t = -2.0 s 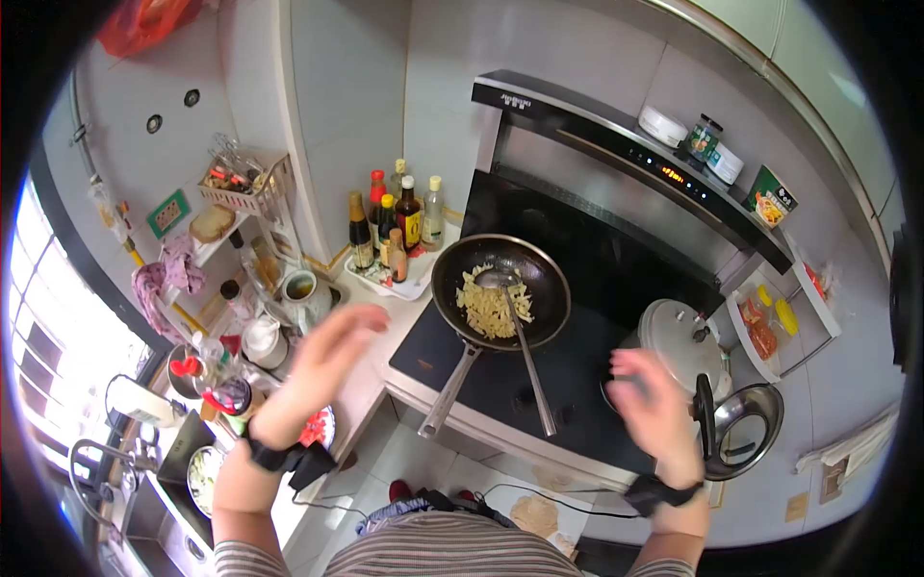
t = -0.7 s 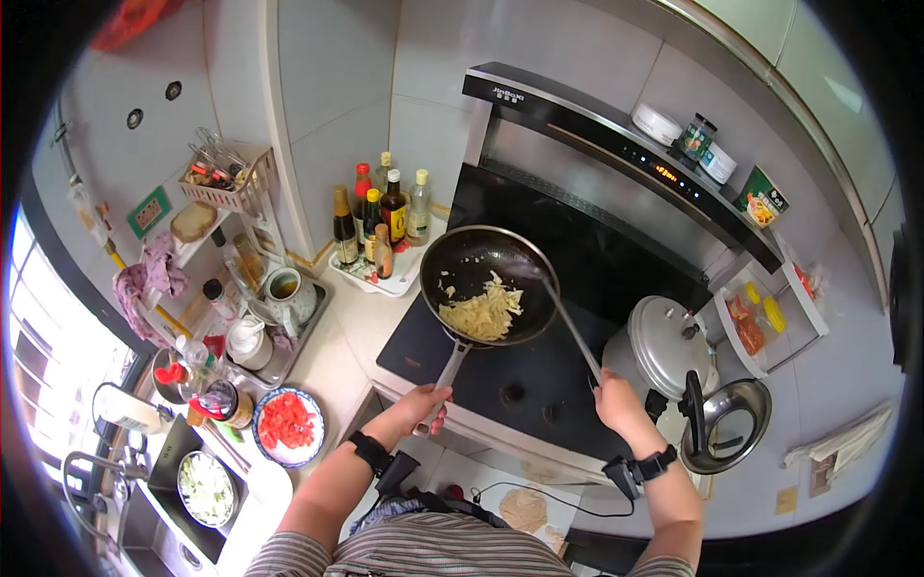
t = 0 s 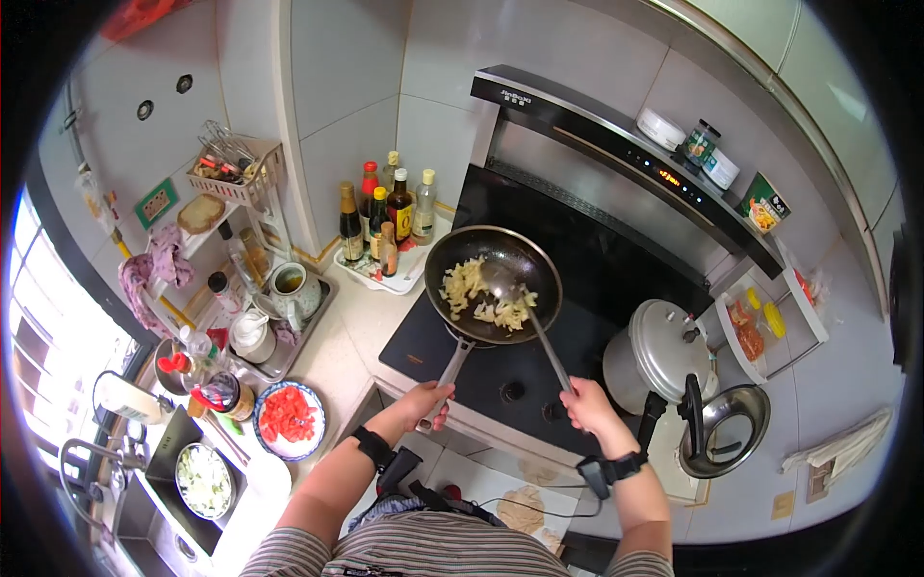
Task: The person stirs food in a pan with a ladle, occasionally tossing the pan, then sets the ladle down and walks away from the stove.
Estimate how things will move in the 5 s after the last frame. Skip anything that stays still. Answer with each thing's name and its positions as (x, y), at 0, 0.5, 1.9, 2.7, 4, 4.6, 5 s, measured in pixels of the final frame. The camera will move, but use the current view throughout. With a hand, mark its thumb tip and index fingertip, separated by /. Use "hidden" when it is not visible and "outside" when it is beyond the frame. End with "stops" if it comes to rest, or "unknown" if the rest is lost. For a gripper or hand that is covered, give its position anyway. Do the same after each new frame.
long steel ladle: (543, 338) (523, 356) (561, 357) (521, 330) (571, 323) (552, 338) (532, 338)
right hand: (559, 399)/(558, 398) (565, 416)/(567, 419) (592, 407)/(599, 416) (562, 390)/(564, 383) (599, 382)/(600, 374) (569, 386)/(571, 376) (574, 396)/(574, 389)

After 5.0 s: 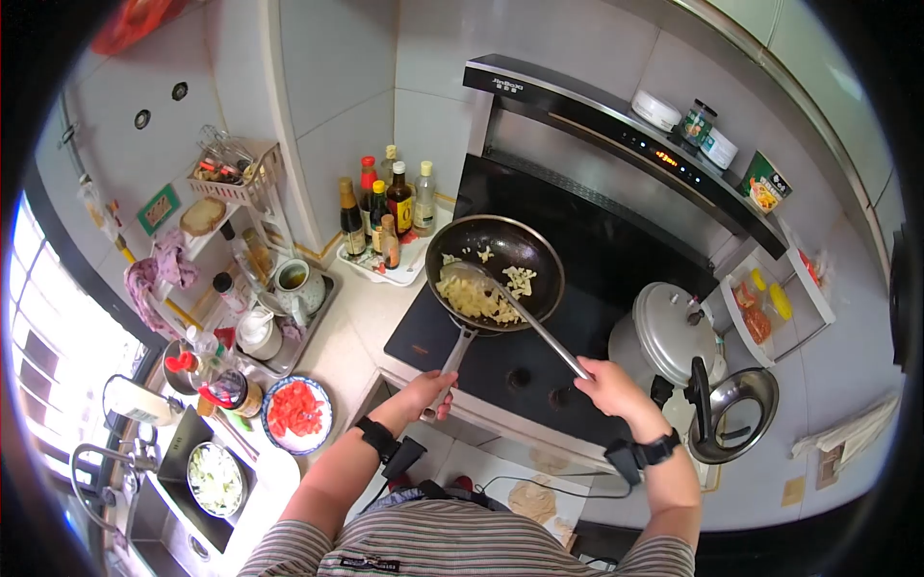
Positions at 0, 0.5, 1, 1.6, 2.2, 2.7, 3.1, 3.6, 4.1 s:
long steel ladle: (533, 323) (550, 318) (511, 305) (558, 339) (541, 318) (556, 310) (547, 308) (576, 314) (561, 340)
left hand: (455, 374)/(453, 387) (456, 374)/(454, 387) (455, 373)/(453, 386) (455, 374)/(453, 387) (456, 374)/(454, 387) (456, 375)/(454, 388) (455, 375)/(454, 387) (456, 375)/(455, 386) (455, 400)/(443, 404)
right hand: (577, 381)/(577, 374) (562, 370)/(563, 365) (554, 355)/(553, 347) (601, 398)/(602, 400) (554, 357)/(557, 354) (560, 361)/(563, 350) (540, 351)/(542, 354) (605, 374)/(605, 359) (570, 426)/(574, 404)

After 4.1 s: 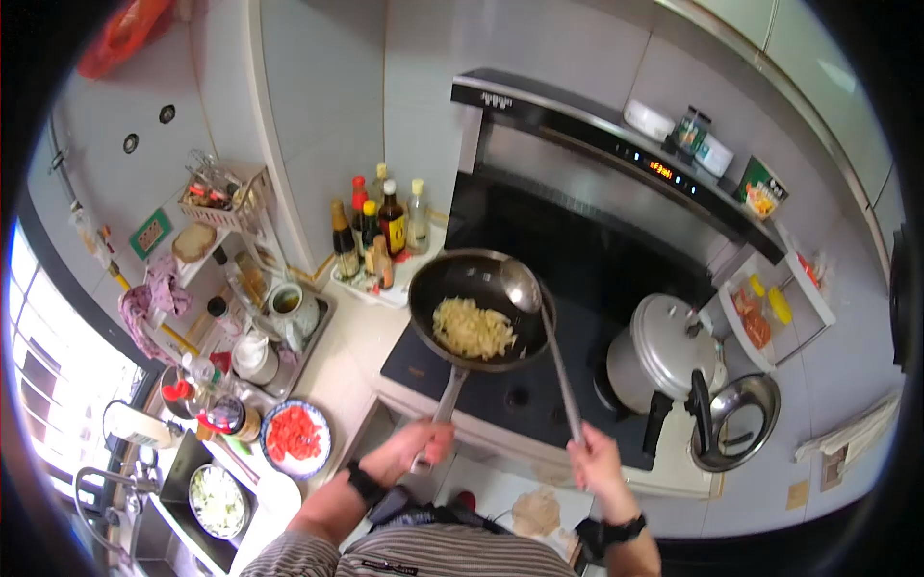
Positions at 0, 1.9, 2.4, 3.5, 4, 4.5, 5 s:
black frying pan: (481, 309) (469, 327) (485, 319) (492, 298) stops
long steel ladle: (557, 361) (602, 337) (592, 351) (526, 354) stops
left hand: (452, 425)/(440, 430) (418, 430)/(403, 444) (443, 414)/(424, 422) (113, 461)/(208, 251) unknown
right hand: (569, 447)/(573, 424) (599, 428)/(596, 413) (586, 430)/(590, 405) (862, 419)/(870, 341) unknown

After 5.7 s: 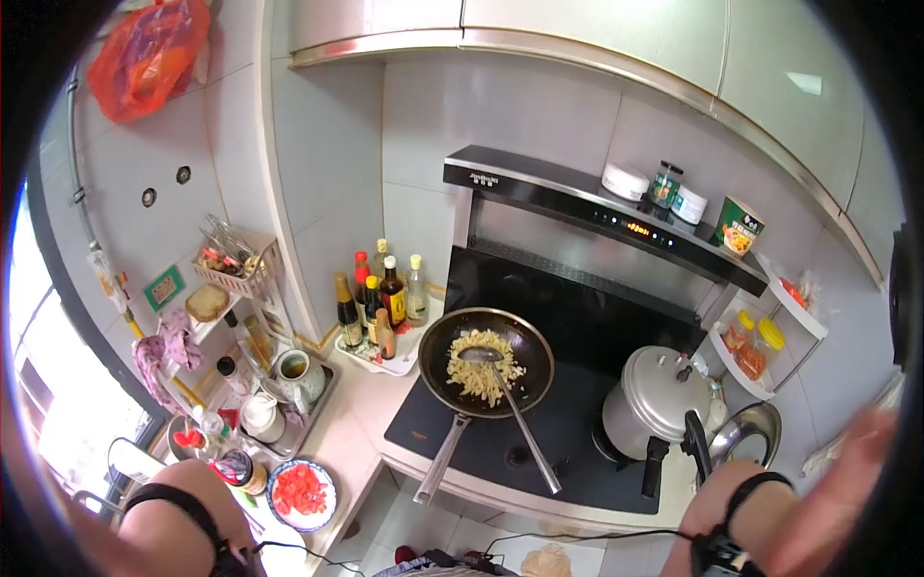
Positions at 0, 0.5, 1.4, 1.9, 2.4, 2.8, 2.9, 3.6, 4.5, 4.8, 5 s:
long steel ladle: (518, 413) (518, 413) (517, 410) (525, 395) (539, 391) (549, 414) (550, 416) (516, 408) (499, 387) (568, 385) (554, 413)

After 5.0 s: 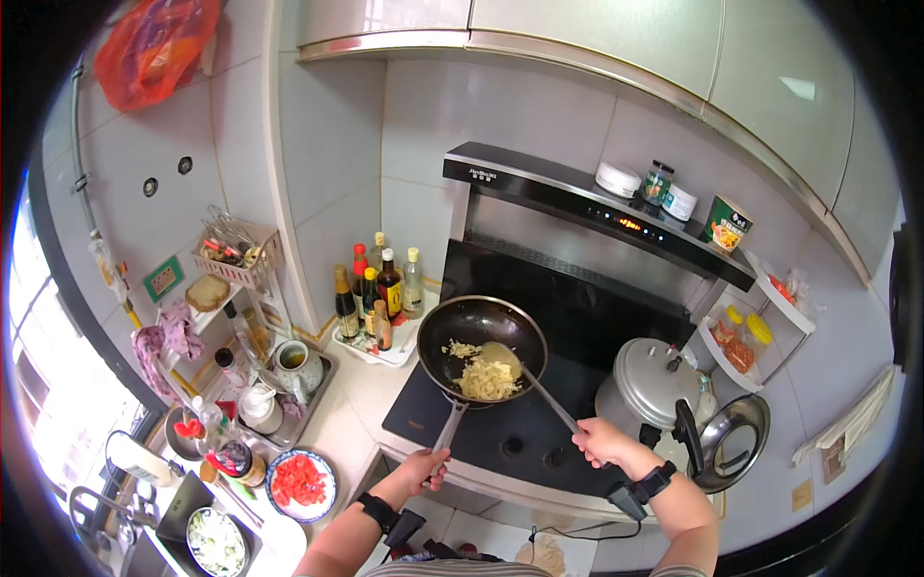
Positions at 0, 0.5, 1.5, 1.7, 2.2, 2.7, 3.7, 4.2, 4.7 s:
long steel ladle: (550, 400) (541, 385) (559, 375) (551, 398) (530, 394) (507, 403) (507, 386) (546, 403) (541, 381)
right hand: (579, 438)/(580, 437) (570, 434)/(573, 419) (595, 422)/(593, 401) (577, 439)/(577, 441) (560, 440)/(561, 421) (546, 453)/(538, 445) (546, 425)/(542, 410) (581, 443)/(576, 440) (558, 429)/(560, 420)

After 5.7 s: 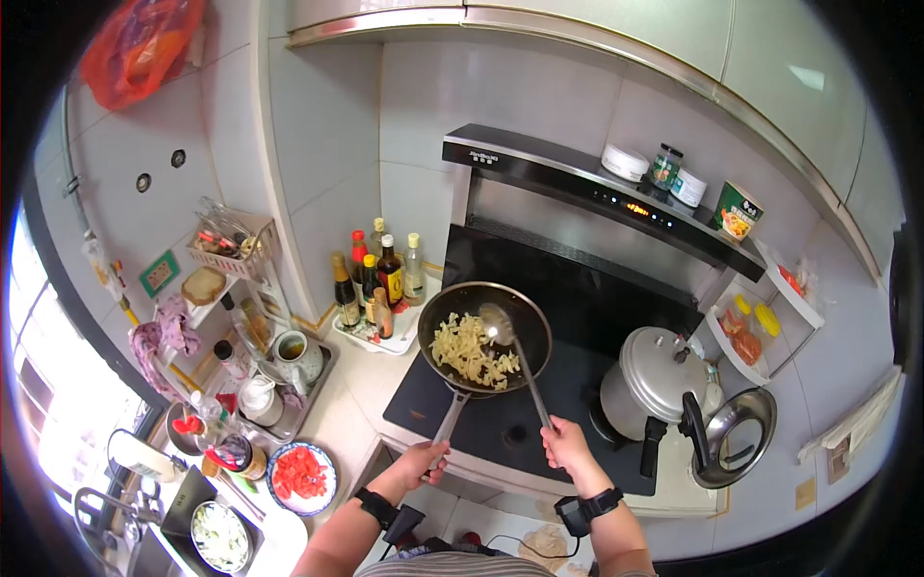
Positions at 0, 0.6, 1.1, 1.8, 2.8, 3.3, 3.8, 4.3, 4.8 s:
long steel ladle: (530, 381) (555, 370) (551, 400) (516, 394) (519, 383) (555, 396) (540, 366) (548, 390) (547, 380)
right hand: (542, 427)/(542, 427) (597, 418)/(594, 395) (604, 454)/(597, 441) (559, 440)/(557, 426) (566, 422)/(559, 400) (594, 442)/(585, 438) (554, 412)/(558, 395) (582, 437)/(581, 418) (560, 425)/(565, 409)

